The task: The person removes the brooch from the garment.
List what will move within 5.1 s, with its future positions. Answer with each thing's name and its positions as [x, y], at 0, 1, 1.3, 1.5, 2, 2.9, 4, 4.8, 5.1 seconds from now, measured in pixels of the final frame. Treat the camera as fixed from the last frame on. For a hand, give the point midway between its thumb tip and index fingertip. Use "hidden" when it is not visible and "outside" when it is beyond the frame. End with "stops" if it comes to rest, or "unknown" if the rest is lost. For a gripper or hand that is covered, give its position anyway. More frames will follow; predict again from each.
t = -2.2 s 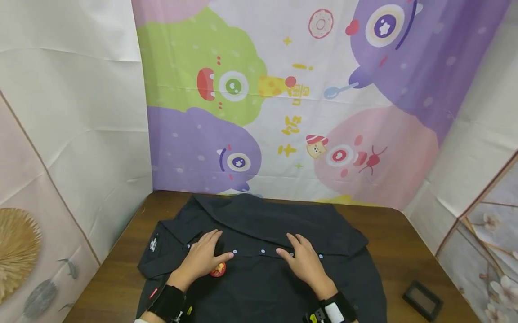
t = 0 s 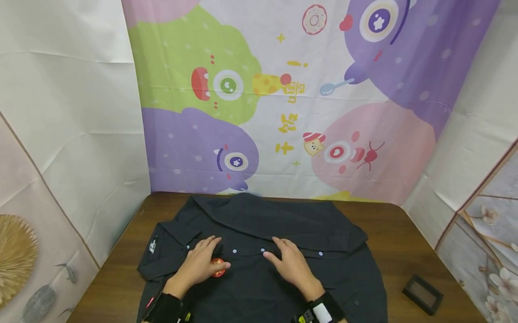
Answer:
left hand: [225, 246] [223, 249] [220, 250] [220, 250] [220, 250] [219, 255] [218, 259] stops

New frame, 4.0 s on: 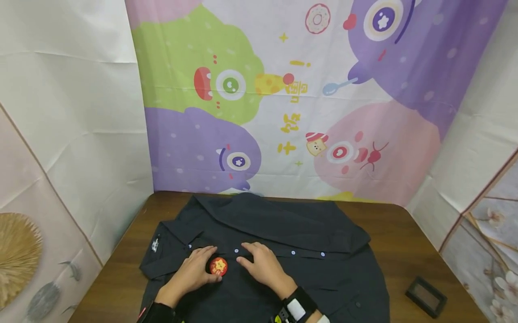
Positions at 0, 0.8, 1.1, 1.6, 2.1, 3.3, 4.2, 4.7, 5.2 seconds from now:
right hand: [238, 247] [234, 250] [233, 251] [229, 252] [228, 253] [223, 256] [219, 259] [218, 260] [215, 261]

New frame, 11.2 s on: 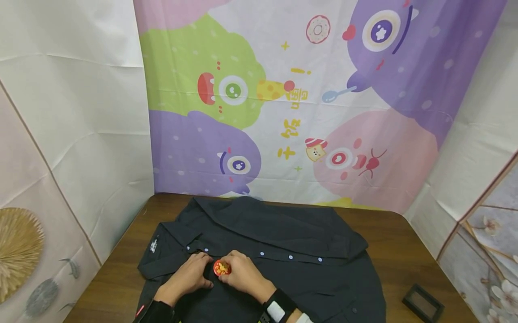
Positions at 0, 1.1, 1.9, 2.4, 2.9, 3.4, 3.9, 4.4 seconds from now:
left hand: [213, 269] [214, 266] [216, 262] [216, 260] [218, 258] stops

